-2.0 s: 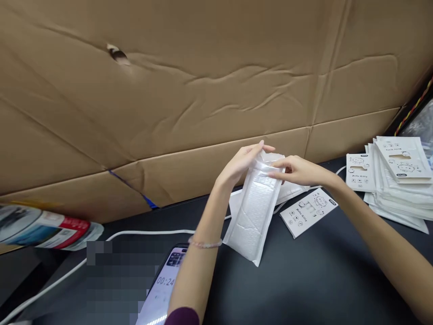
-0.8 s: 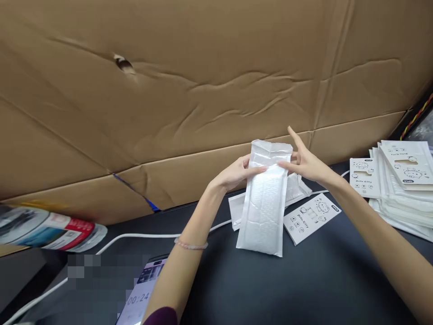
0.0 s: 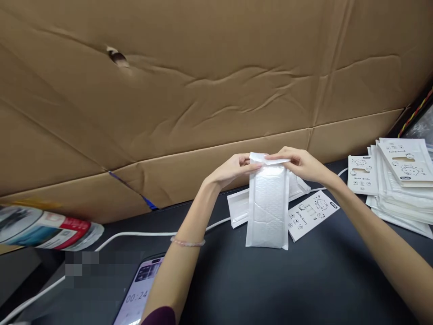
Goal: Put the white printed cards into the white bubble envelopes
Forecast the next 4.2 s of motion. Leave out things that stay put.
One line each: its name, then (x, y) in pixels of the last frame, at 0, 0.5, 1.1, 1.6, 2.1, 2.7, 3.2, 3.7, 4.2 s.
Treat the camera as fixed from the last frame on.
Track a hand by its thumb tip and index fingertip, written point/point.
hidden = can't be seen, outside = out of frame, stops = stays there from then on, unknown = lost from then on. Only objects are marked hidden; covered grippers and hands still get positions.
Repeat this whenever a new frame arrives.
white bubble envelope: (268, 202) (264, 217) (233, 160) (233, 185) (250, 194) (272, 208) stops
white bubble envelope: (295, 188) (295, 188) (269, 191) (335, 130) (313, 142) (260, 198) (248, 210) (231, 219) (227, 209)
white printed card: (313, 214) (313, 214) (313, 214) (313, 214) (313, 214) (313, 214) (315, 219) (300, 153) (287, 147)
left hand: (266, 166)/(270, 160) (274, 172)/(276, 172) (216, 131)/(215, 127) (253, 150)/(251, 150) unknown
right hand: (280, 162)/(266, 160) (284, 162)/(290, 175) (295, 175)/(295, 173) (378, 92)/(368, 84) (352, 100)/(344, 93) (297, 157)/(300, 169) (326, 232)/(325, 208) (307, 173)/(309, 137) (292, 161)/(291, 128)

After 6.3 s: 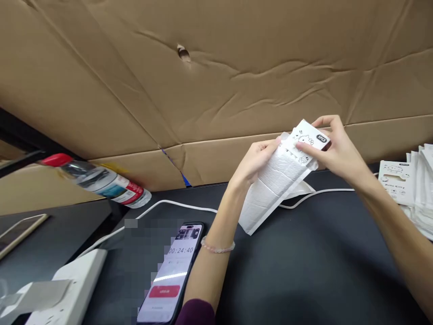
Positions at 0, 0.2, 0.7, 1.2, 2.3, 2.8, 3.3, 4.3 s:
white bubble envelope: (300, 190) (300, 190) (300, 190) (300, 190) (300, 190) (300, 190) (275, 187) (271, 166)
white bubble envelope: (276, 183) (268, 179) (291, 176) (292, 191) (314, 195) (315, 206) (329, 208) (299, 192)
white printed card: (306, 142) (279, 138) hidden hidden hidden hidden hidden hidden
left hand: (288, 138)/(288, 154) (274, 133)/(278, 146) (287, 135)/(292, 125) (290, 155)/(294, 137) (304, 154)/(295, 166) (299, 165)/(292, 176) (287, 203)/(284, 180) (280, 178)/(273, 153)
right hand: (298, 147)/(307, 125) (281, 161)/(282, 156) (296, 144)/(293, 132) (300, 157)/(290, 146) unknown

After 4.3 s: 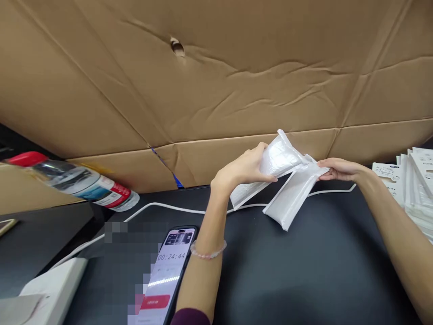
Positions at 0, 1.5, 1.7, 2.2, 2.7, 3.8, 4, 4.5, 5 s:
white bubble envelope: (269, 168) (276, 161) (273, 159) (288, 151) (290, 146) (234, 163) (235, 161) (261, 172) (259, 185)
white bubble envelope: (295, 193) (306, 198) (306, 198) (306, 198) (306, 198) (306, 198) (306, 198) (310, 198) (320, 186)
white printed card: hidden hidden hidden hidden hidden (299, 162) (274, 177) (266, 187) hidden
left hand: (277, 180)/(271, 155) (281, 171)/(301, 139) (281, 168)/(301, 137) (261, 164)/(275, 128) (264, 163)/(266, 133) (229, 180)/(216, 167) (232, 179)/(218, 167) (255, 194)/(237, 183) (260, 189)/(244, 168)
right hand: (315, 169)/(310, 169) (299, 171)/(301, 168) (294, 169)/(293, 165) (304, 163)/(301, 158) (312, 151)/(308, 152) (308, 148)/(309, 154) (287, 166)/(291, 173) (319, 174)/(327, 166) (338, 157)/(342, 159)

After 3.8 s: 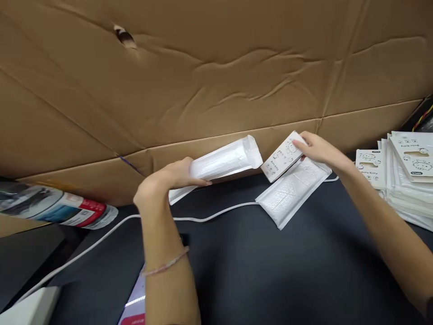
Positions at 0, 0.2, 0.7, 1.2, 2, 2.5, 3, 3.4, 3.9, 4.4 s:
white bubble envelope: (216, 164) (218, 162) (246, 170) (245, 185) (243, 191) stops
white bubble envelope: (294, 192) (294, 192) (299, 192) (305, 180) (329, 125) (298, 126) (273, 146) (283, 138) (243, 152) (249, 161)
white printed card: hidden hidden hidden hidden hidden hidden hidden hidden (317, 143) (279, 236)
white printed card: (284, 156) (262, 174) (254, 186) hidden hidden hidden hidden hidden hidden hidden
left hand: (212, 183)/(199, 170) (215, 181)/(201, 170) (241, 195)/(224, 185) (246, 189)/(229, 168) (306, 175)/(300, 131) (266, 163)/(268, 121) (264, 162)/(281, 129) (261, 160)/(269, 126) (237, 170)/(235, 145) (245, 176)/(244, 155)
right hand: (292, 141)/(294, 147) (273, 162)/(278, 168) (306, 167)/(314, 157) (321, 148)/(326, 149) (360, 80)/(380, 49) (313, 122)/(319, 101) (300, 153)/(306, 152) (302, 142)/(304, 145) (332, 116)/(323, 116) (278, 193)/(284, 192)

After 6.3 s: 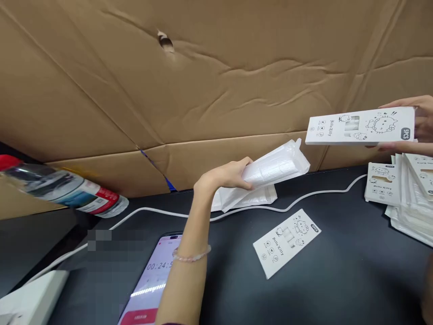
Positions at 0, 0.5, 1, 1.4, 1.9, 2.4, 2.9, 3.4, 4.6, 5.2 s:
white bubble envelope: (269, 172) (273, 168) (289, 169) (283, 167) (264, 183) (272, 180) (276, 175) (279, 175) (289, 177) (307, 158)
white printed card: (361, 126) (341, 145) (334, 154) (321, 147) (294, 134) hidden hidden hidden hidden hidden
left hand: (255, 188)/(254, 170) (261, 185)/(260, 167) (269, 187)/(272, 167) (277, 169)/(277, 160) (271, 143)/(271, 157) (277, 140)/(282, 144) (289, 149)/(289, 145) (280, 145)/(273, 125) (293, 145)/(291, 146) (269, 179)/(265, 169)
right hand: (379, 147)/(375, 114) (357, 160)/(349, 133) (350, 169)/(332, 139) (324, 164)/(314, 131) (303, 147)/(302, 128) (291, 154)/(285, 152) (289, 159)/(283, 158) (302, 142)/(287, 134) (300, 151)/(296, 157) (325, 127)/(326, 140)

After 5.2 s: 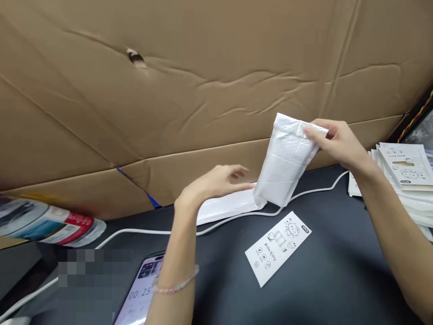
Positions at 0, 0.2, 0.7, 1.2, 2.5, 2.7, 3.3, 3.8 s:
white bubble envelope: (227, 206) (227, 206) (218, 209) (217, 197) (233, 202) (237, 199) (252, 189) (242, 192)
white bubble envelope: (287, 162) (295, 164) (304, 189) stops
white printed card: (278, 248) (278, 248) (278, 248) (276, 259) (307, 189) (311, 192) (316, 182) (308, 185)
left hand: (255, 186)/(252, 175) (250, 209)/(251, 184) (249, 211)/(247, 190) (244, 186)/(242, 181) (270, 164)/(270, 171) (273, 165)/(272, 172) (279, 161)/(277, 170) (285, 163)/(283, 168)
right hand: (302, 131)/(305, 143) (309, 137)/(313, 144) (316, 158)/(322, 157) (280, 288)/(269, 244) (285, 184)/(287, 172) (285, 191)/(289, 178) (292, 180)/(320, 179) (280, 182)/(303, 181)

